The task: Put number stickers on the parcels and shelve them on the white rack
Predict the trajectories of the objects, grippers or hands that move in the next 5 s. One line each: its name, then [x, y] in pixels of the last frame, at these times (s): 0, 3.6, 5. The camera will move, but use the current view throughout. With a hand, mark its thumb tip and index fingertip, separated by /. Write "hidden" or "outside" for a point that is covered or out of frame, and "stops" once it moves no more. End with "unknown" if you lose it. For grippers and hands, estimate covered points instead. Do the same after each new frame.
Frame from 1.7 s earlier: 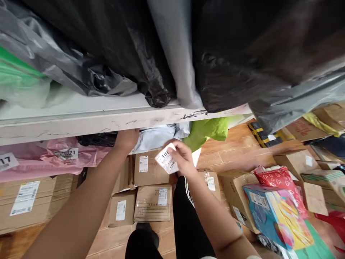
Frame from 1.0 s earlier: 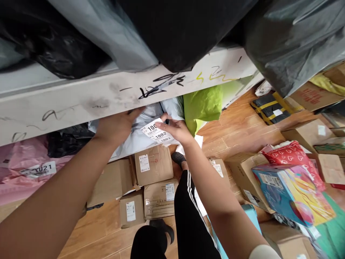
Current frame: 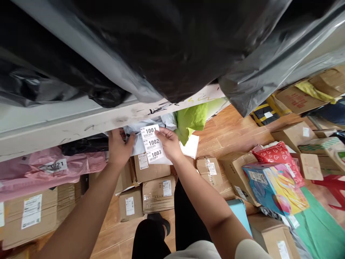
white strip of number stickers: [153, 145] [197, 177] [179, 141]
left hand: [134, 134]/[123, 123] [176, 104]/[167, 100] [177, 134]/[165, 129]
right hand: [155, 132]/[152, 132] [204, 173]/[193, 164] [192, 134]/[182, 143]

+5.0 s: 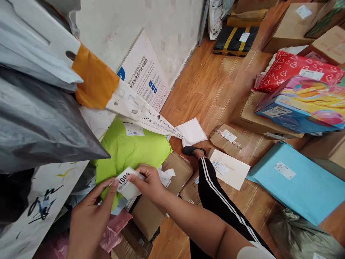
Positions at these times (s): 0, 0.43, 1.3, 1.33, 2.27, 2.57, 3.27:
white strip of number stickers: [128, 185] [125, 184] [122, 182] [123, 183] [119, 221] outside hidden
number sticker 1003: [123, 179] [123, 179] [119, 177] [120, 177] [108, 184] [90, 193] hidden
left hand: [117, 185]/[115, 180] [115, 180]/[112, 178] [111, 178]/[109, 178] [111, 177]/[109, 178] [94, 182]/[98, 179] [78, 191]/[85, 183] unknown
right hand: [125, 178]/[135, 182] [122, 180]/[134, 185] [126, 175]/[130, 183] [126, 174]/[130, 183] [99, 205]/[134, 201] [68, 258]/[132, 230] unknown

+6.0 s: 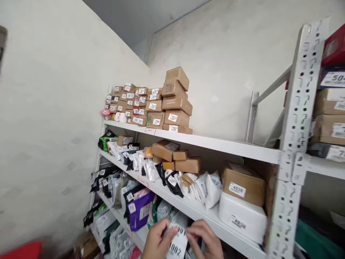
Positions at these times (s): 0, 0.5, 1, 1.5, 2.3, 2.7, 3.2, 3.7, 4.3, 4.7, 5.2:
white strip of number stickers: [176, 245] [136, 137] [130, 132] [139, 132] [140, 124] [139, 126] [138, 125] [134, 128] [135, 131] [136, 133] [133, 134]
small brown cardboard box: [177, 77] [177, 77] [177, 77] [177, 77] [177, 77] [177, 77] [177, 77] [175, 75] [174, 57] [175, 68] [181, 84]
number sticker 1001: [178, 230] [150, 125] [167, 103] stops
number sticker 1002: hidden hidden [149, 127] [161, 120] [168, 89] stops
number sticker 1003: hidden hidden [134, 127] [145, 123] [144, 108] [143, 106] [159, 74] [163, 77] [161, 63] [154, 75] hidden
left hand: [175, 227]/[169, 239] [139, 129]/[143, 132] [134, 119]/[138, 125] [144, 113]/[148, 119] [141, 107]/[146, 110] [141, 105]/[144, 111] [141, 113]/[139, 119] [136, 118]/[136, 124] [136, 121]/[137, 127] [139, 123]/[139, 128] [136, 125]/[139, 129]
right hand: [188, 236]/[184, 233] [144, 117]/[145, 118] [157, 106]/[157, 103] [145, 115]/[149, 116] [151, 93]/[154, 92] [141, 106]/[145, 106] [162, 72]/[160, 72] [162, 74]/[161, 67] [157, 70]/[162, 61] [150, 82]/[155, 74] [156, 105]/[157, 106]

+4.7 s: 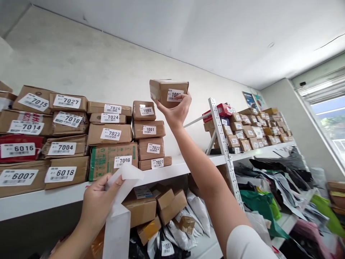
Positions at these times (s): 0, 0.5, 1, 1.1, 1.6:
white strip of number stickers: [119, 209] [119, 218] [122, 214] [121, 213] [127, 217]
small brown cardboard box: [169, 93] [180, 111] [180, 117] [179, 117] [161, 80]
number sticker 1003: [175, 95] hidden hidden hidden [167, 87]
left hand: [123, 177]/[114, 190] [126, 186]/[120, 193] [127, 185]/[121, 193] [126, 185]/[118, 195] [128, 203]/[113, 222]
right hand: [158, 100]/[176, 95] [166, 135]/[190, 137] [166, 142]/[187, 140] [165, 143]/[186, 140] [152, 88]/[169, 85]

